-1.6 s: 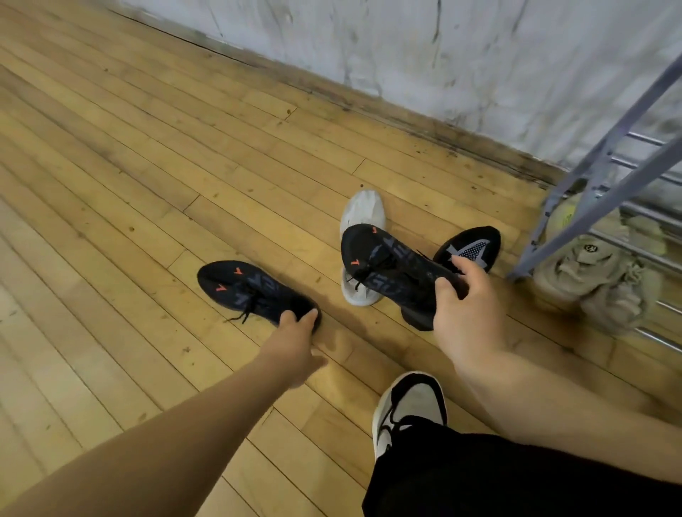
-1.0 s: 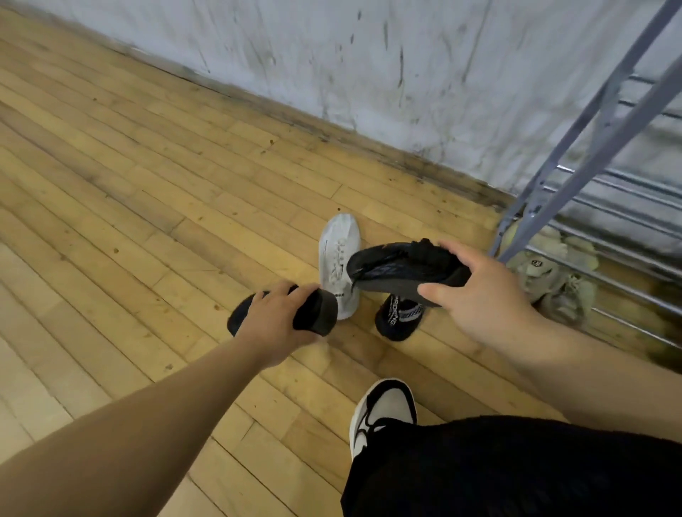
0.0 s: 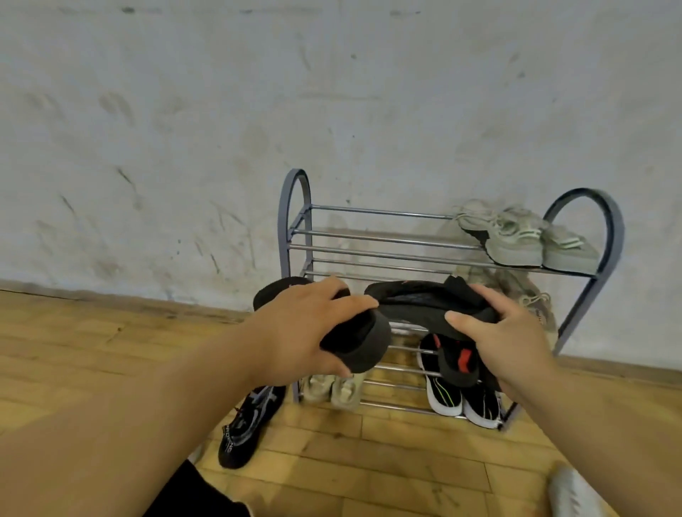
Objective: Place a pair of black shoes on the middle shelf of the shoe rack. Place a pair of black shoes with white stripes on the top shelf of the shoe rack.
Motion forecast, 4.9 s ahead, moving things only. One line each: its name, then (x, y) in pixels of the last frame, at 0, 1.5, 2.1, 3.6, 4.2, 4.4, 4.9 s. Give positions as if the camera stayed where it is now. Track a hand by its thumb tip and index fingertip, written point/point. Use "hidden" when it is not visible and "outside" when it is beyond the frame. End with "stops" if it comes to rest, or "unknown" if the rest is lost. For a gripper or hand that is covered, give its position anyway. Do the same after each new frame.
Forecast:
black shoe with orange marks: (330, 320) (387, 282) (387, 300) (319, 277) (313, 287) stops
black shoe with orange marks: (428, 306) (444, 332) (450, 331) (355, 282) stops
black shoe with white stripes: (250, 423) (250, 423) (250, 423) (250, 423) (250, 423) (250, 423) (262, 414)
left hand: (356, 370)/(379, 298) (437, 385)/(481, 340) (392, 312)/(371, 290) (316, 308)/(313, 292) (265, 352)/(261, 325) (252, 423)/(237, 385) (251, 445)/(241, 410)
right hand: (446, 311)/(462, 282) (458, 312)/(448, 280) (467, 324)/(460, 291) (334, 300)/(358, 273) (322, 344)/(322, 314) (303, 414)/(301, 372) (322, 454)/(331, 410)

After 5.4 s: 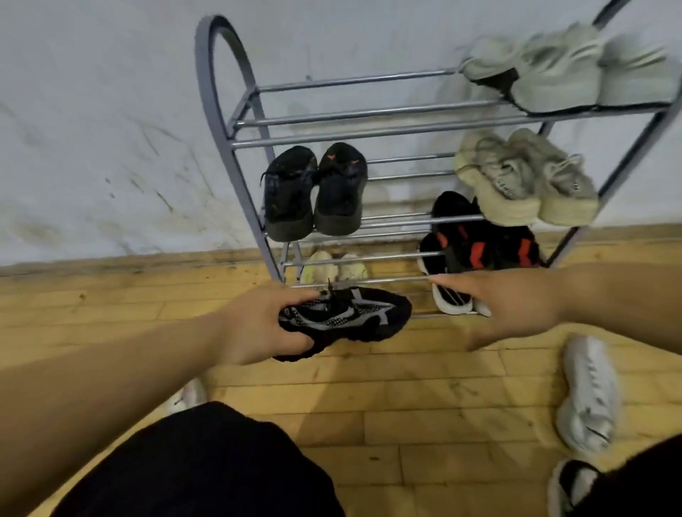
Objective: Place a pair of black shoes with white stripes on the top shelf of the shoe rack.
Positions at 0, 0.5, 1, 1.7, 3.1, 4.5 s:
black shoe with white stripes: (343, 319) (654, 359) (667, 404) (566, 342) (252, 60) (269, 95)
black shoe with white stripes: hidden outside outside outside (327, 69) (329, 89)
left hand: (313, 340)/(328, 295) (669, 371)/(659, 317) (680, 414)/(666, 372) (581, 364)/(562, 309) (269, 118)/(252, 63) (266, 118)/(233, 90)
right hand: (456, 344)/(428, 268) outside outside outside (327, 118)/(357, 69) (322, 124)/(345, 72)

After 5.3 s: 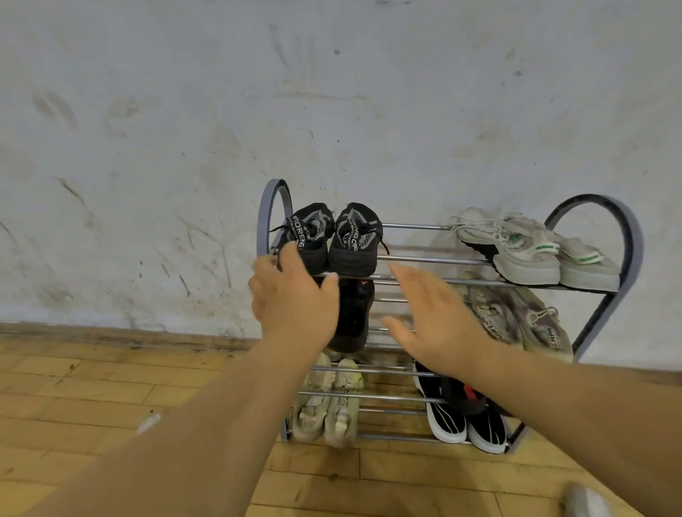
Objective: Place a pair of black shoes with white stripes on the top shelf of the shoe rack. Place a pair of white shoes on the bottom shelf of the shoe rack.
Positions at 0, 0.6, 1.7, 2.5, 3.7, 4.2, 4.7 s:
white sneaker: (149, 423) (149, 423) (149, 423) (148, 467) (251, 466) (316, 391) (351, 363)
white sneaker: (586, 502) outside (466, 493) (278, 497) (352, 465) (399, 412) (405, 386)
left hand: (331, 272)/(292, 242) (508, 502)/(493, 438) (403, 445)/(391, 414) (178, 508)/(145, 472) (240, 497)/(238, 438) (323, 420)/(310, 379) (371, 402)/(369, 368)
right hand: (386, 319)/(391, 267) outside/(602, 491) (487, 496)/(475, 459) outside/(293, 473) (354, 502)/(350, 437) (396, 448)/(416, 399) (394, 425)/(424, 392)

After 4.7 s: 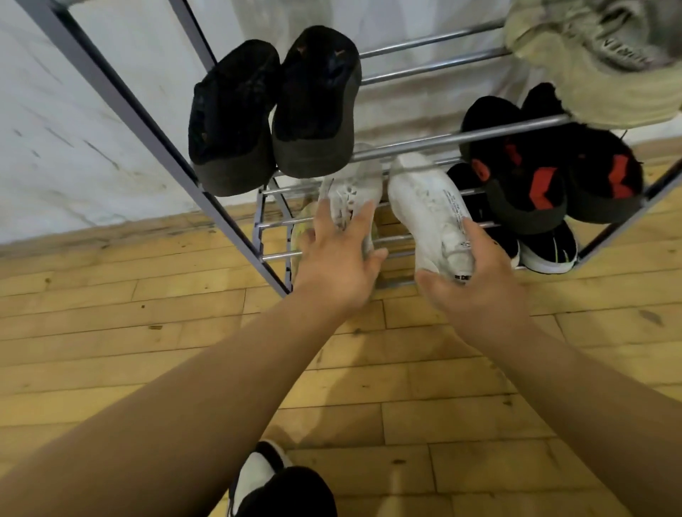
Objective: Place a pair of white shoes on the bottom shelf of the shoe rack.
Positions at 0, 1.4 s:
white sneaker: (350, 203) (268, 224)
white sneaker: (432, 216) (342, 211)
left hand: (382, 248)/(373, 200) (278, 258)/(256, 219)
right hand: (420, 271)/(465, 216) (327, 247)/(356, 190)

